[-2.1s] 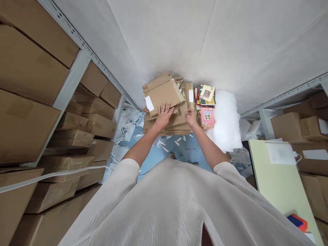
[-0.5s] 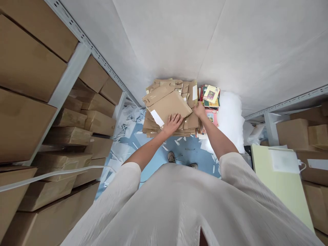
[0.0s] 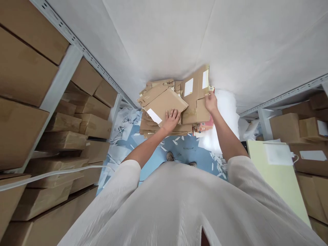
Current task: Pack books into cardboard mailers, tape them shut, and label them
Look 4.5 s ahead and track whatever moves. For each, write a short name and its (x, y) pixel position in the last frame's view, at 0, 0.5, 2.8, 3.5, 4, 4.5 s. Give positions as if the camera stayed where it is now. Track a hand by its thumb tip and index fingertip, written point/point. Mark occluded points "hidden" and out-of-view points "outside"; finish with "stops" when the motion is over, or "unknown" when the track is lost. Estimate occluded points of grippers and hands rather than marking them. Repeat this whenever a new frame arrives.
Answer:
brown cardboard box with white labels: (196, 97) (220, 95) outside outside outside outside
left hand: (175, 120)/(180, 112) (176, 128)/(181, 116) outside/(321, 168) outside/(325, 177) (319, 185)/(316, 185) unknown
right hand: (199, 92)/(201, 91) (241, 96)/(236, 93) outside outside outside outside

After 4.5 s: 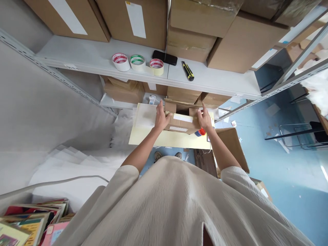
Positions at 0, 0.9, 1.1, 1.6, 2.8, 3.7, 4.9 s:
brown cardboard box with white labels: (182, 117) (181, 114) (179, 114) (178, 121) (177, 126) stops
blue and orange tape dispenser: (200, 132) (200, 132) (200, 132) (200, 132) (200, 126) (190, 113) (184, 116)
right hand: (198, 109)/(199, 107) (192, 108)/(194, 105) (190, 109)/(193, 105) (190, 117)/(191, 112) (197, 131)/(197, 132) (188, 122)/(195, 116) (186, 124)/(189, 117)

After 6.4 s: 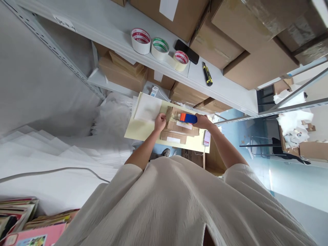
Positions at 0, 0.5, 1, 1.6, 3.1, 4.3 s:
blue and orange tape dispenser: (188, 118) (192, 117) (201, 119) (227, 127) (214, 128) (211, 130)
left hand: (166, 118)/(166, 116) (181, 125)/(180, 108) (182, 129)/(178, 109) (181, 128)/(177, 109) (182, 124)/(177, 111) (179, 124)/(177, 111)
right hand: (194, 125)/(194, 120) (193, 125)/(193, 119) (193, 126)/(194, 119) (216, 133)/(218, 127) (203, 132)/(202, 127) (199, 134)/(198, 133)

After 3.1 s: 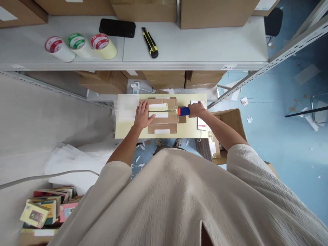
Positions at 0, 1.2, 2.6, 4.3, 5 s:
brown cardboard box with white labels: (161, 114) (161, 114) (156, 99) (159, 108) (162, 112)
blue and orange tape dispenser: (184, 111) (189, 113) (183, 121) stops
left hand: (156, 115)/(149, 103) (153, 116)/(148, 103) (135, 97)/(126, 88) (140, 105)/(140, 98) (150, 123)/(161, 116)
right hand: (189, 117)/(188, 111) (188, 120)/(189, 118) (168, 104)/(179, 98) (178, 102)/(179, 99) (171, 116)/(171, 104)

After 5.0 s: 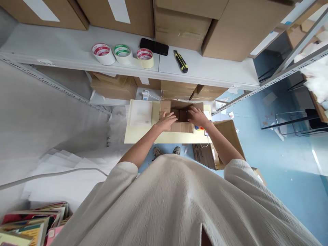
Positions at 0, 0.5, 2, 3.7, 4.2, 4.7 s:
white foam-wrapped book: (141, 113) (141, 113) (141, 113) (142, 113) (145, 109) (146, 96)
left hand: (169, 126)/(178, 120) (171, 124)/(167, 108) (137, 118)/(127, 113) (136, 118)/(132, 115) (139, 112)/(138, 113) (133, 98)/(133, 95)
right hand: (187, 120)/(187, 110) (183, 122)/(185, 100) (183, 125)/(184, 104) stops

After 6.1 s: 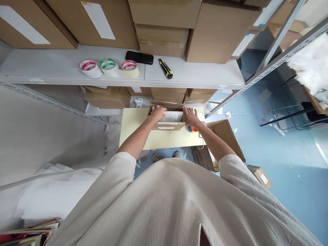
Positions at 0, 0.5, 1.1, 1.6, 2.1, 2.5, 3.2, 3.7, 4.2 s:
brown cardboard box with white labels: (168, 118) (167, 116) (167, 117) (167, 117) (161, 120) stops
blue and orange tape dispenser: (193, 128) (193, 128) (193, 128) (193, 128) (192, 122) (191, 123) (167, 109) (167, 113) (169, 113)
left hand: (166, 116)/(167, 114) (160, 118)/(155, 106) (164, 122)/(160, 114) (166, 120)/(167, 113) (162, 124)/(161, 115) (158, 125)/(158, 115) (158, 124)/(160, 116) (157, 110)/(157, 108) (162, 109)/(160, 108)
right hand: (182, 124)/(183, 105) (179, 116)/(181, 103) (175, 109)/(176, 102) (181, 115)/(181, 114) (188, 126)/(190, 127) (189, 124)/(191, 126) (170, 120)/(176, 111) stops

